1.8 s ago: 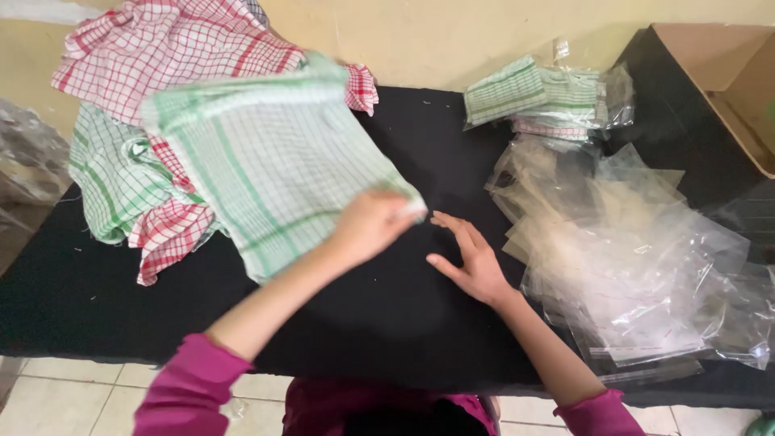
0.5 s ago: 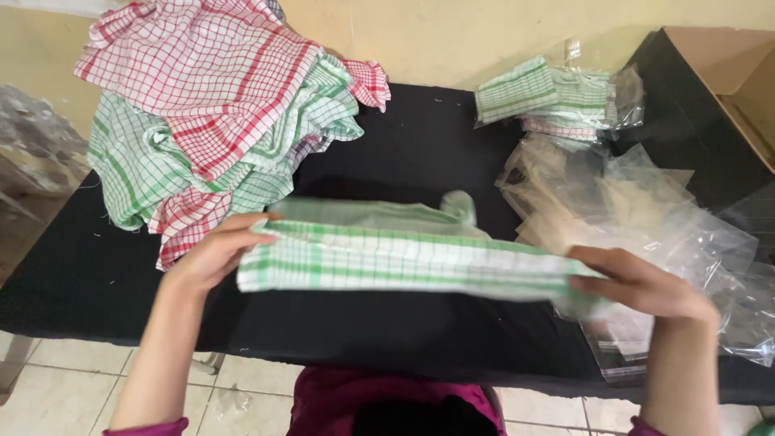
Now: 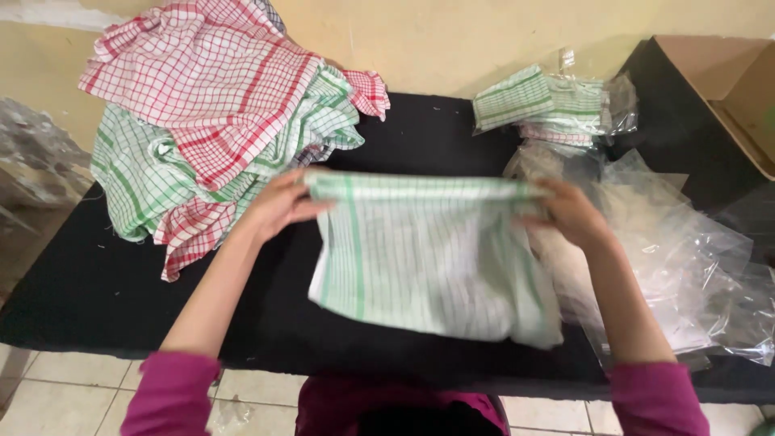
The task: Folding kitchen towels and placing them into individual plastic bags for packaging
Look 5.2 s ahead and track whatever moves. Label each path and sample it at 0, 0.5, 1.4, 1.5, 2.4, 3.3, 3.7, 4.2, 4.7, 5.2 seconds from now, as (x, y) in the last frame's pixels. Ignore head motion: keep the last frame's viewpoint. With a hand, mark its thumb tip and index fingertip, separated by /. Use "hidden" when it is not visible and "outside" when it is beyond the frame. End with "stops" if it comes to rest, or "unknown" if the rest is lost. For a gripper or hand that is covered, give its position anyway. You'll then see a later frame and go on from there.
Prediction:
green and white checked towel: (434, 252) (450, 157) (427, 221) (424, 221) (423, 220) (430, 222) (430, 224) (426, 224) (424, 232) (422, 242)
left hand: (313, 183)/(330, 177) (308, 179)/(328, 163) (320, 207)/(321, 207) (316, 205)/(317, 204) (310, 216)/(313, 205) (377, 137)/(369, 126) (414, 151)/(410, 146) (432, 189)/(444, 177) (384, 213)/(394, 211) (292, 233)/(311, 220)
right hand: (534, 201)/(532, 182) (602, 190)/(593, 182) (539, 222)/(542, 210) (538, 228)/(548, 213) (538, 240)/(545, 210) (553, 225)/(550, 211) (553, 226)/(548, 220) (504, 222)/(499, 195) (472, 229)/(470, 222) (527, 232)/(524, 229)

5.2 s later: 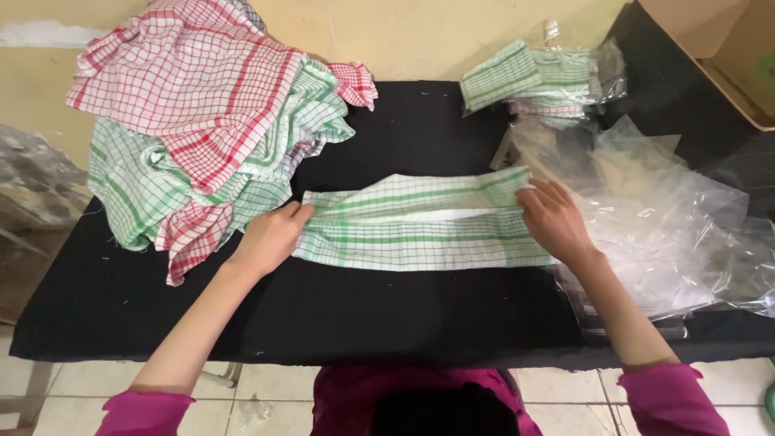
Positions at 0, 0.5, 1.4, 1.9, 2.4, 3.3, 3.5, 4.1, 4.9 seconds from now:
green and white checked towel: (421, 225) (421, 232) (422, 232) (419, 231) (416, 231) (383, 230) stops
left hand: (292, 228)/(308, 214) (292, 257)/(296, 247) (310, 204)/(305, 188) (308, 185)/(305, 190) (311, 191)/(312, 191) (313, 188)/(313, 189) (311, 190)/(313, 190) (461, 264)/(457, 261) (481, 269)/(473, 269)
right hand: (525, 207)/(522, 204) (548, 253)/(533, 250) (521, 202)/(517, 183) (524, 206)/(530, 196) (503, 199)/(508, 172) (432, 199)/(430, 172) (449, 193)/(435, 180) (458, 188)/(451, 180) (459, 191)/(459, 188)

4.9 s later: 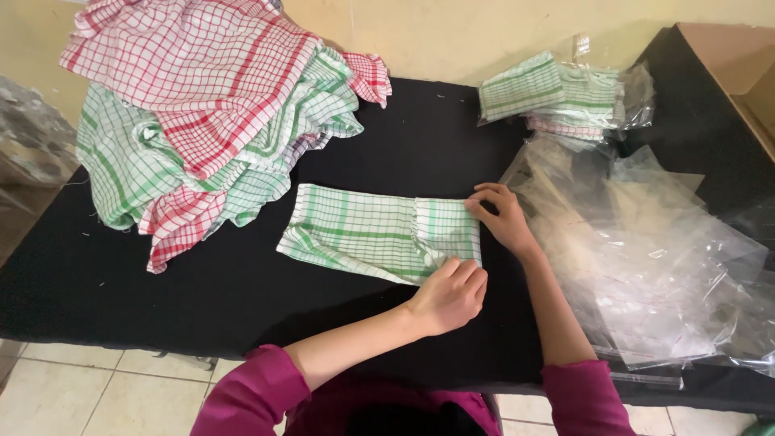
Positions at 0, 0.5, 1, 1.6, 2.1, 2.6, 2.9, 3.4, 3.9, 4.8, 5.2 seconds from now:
green and white checked towel: (383, 236) (386, 237) (382, 231) (363, 233) (361, 232) (364, 233) (365, 235) (364, 234) (449, 215) (412, 232) (415, 233)
left hand: (481, 289)/(473, 288) (496, 301)/(475, 266) (426, 255)/(423, 251) (352, 253)/(352, 236) (359, 255)/(349, 250) (362, 220)/(372, 189) (358, 228)/(361, 201) (311, 226)/(312, 193) (378, 223)/(383, 214) (378, 216)/(371, 196) (379, 219)/(374, 198)
right hand: (467, 204)/(468, 200) (472, 205)/(474, 203) (462, 205)/(454, 188) (403, 249)/(397, 221) (383, 284)/(368, 254) (380, 291)/(369, 256) (401, 250)/(397, 230) (396, 259)/(389, 240) (481, 206)/(521, 167) (465, 207)/(462, 191) (549, 207)/(554, 195)

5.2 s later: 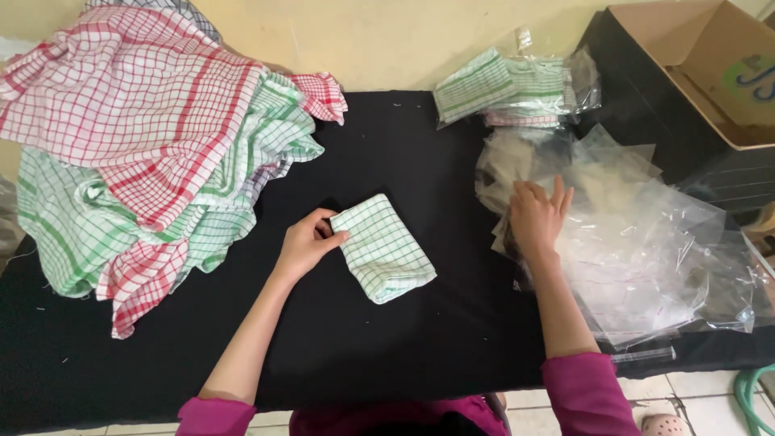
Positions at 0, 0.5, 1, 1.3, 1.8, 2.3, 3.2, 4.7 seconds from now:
clear plastic bag: hidden (397, 225) (374, 234) (365, 236) (364, 238) (376, 234) (376, 231) (382, 224)
left hand: (346, 239)/(338, 218) (301, 192)/(361, 233) (359, 229)/(364, 225) (341, 210)/(346, 217) (344, 212)/(346, 222) (356, 218)/(358, 227) (352, 217)/(355, 230) (365, 228)/(370, 212)
right hand: (513, 199)/(516, 186) (416, 249)/(407, 248) (409, 245)/(401, 237) (400, 258)/(384, 244) (389, 277)/(372, 273) (377, 266)/(370, 246) (384, 259)/(373, 238) (403, 248)/(389, 218)

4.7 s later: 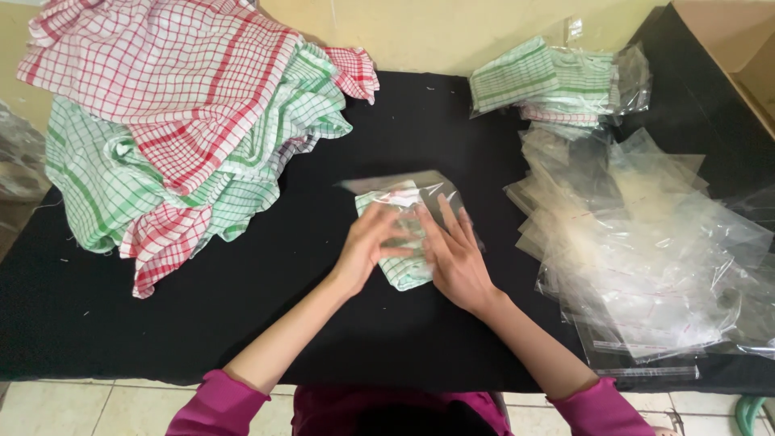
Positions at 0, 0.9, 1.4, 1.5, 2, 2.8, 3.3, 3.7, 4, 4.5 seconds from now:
green and white checked towel: (398, 235) (398, 235) (398, 236) (396, 241) (436, 215) (460, 188) (388, 253) (390, 251) (400, 243) (408, 222)
clear plastic bag: (412, 213) (354, 195) (344, 194) (347, 196) (349, 198) (341, 191) (334, 187) (338, 185) (345, 189) (355, 175)
left hand: (394, 216)/(399, 199) (319, 177)/(323, 161) (292, 165)/(296, 154) (289, 165)/(293, 151) (295, 166)/(297, 152) (279, 164)/(283, 152) (274, 160)/(276, 145) (291, 161)/(299, 153) (293, 161)/(300, 152) (320, 167)/(325, 147)
right hand: (430, 240)/(420, 209) (411, 266)/(408, 237) (418, 248)/(421, 217) (419, 243)/(419, 220) (446, 217)/(449, 202) (477, 213)/(476, 173) (418, 268)/(396, 248) (424, 267)/(398, 242) (432, 263)/(408, 236) (440, 247)/(422, 216)

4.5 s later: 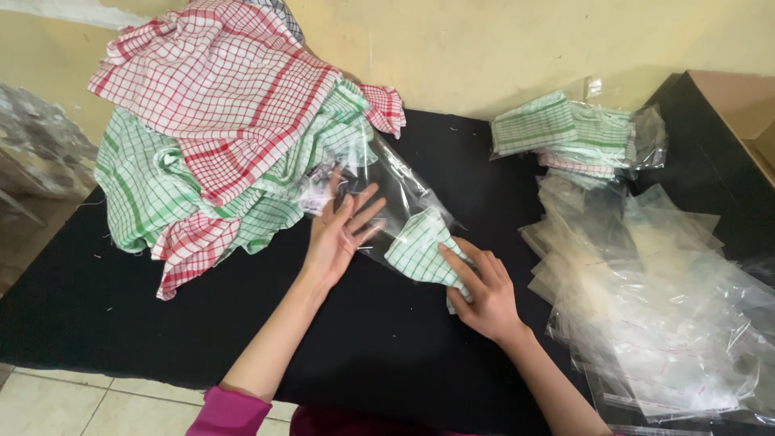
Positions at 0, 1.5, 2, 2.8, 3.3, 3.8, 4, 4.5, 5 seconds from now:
green and white checked towel: (429, 253) (414, 235) (408, 235) (408, 242) (440, 224) (439, 222) (441, 224) (438, 222) (444, 223)
clear plastic bag: (381, 203) (388, 216) (405, 231) (408, 248) (439, 233) (438, 233) (440, 233) (438, 232) (444, 223)
left hand: (350, 194)/(356, 175) (407, 249)/(401, 218) (426, 285)/(429, 249) (404, 275)/(405, 255) (420, 279)/(421, 228) (403, 264)/(426, 247) (400, 265)/(421, 256) (392, 271)/(413, 258) (408, 257)/(406, 256)
right hand: (456, 281)/(441, 249) (452, 263)/(451, 250) (448, 277)/(448, 258) (444, 266)/(446, 252) (450, 275)/(472, 231) (466, 264)/(453, 261) (465, 266)/(456, 265) (477, 283)/(470, 277) (478, 256)/(478, 248)

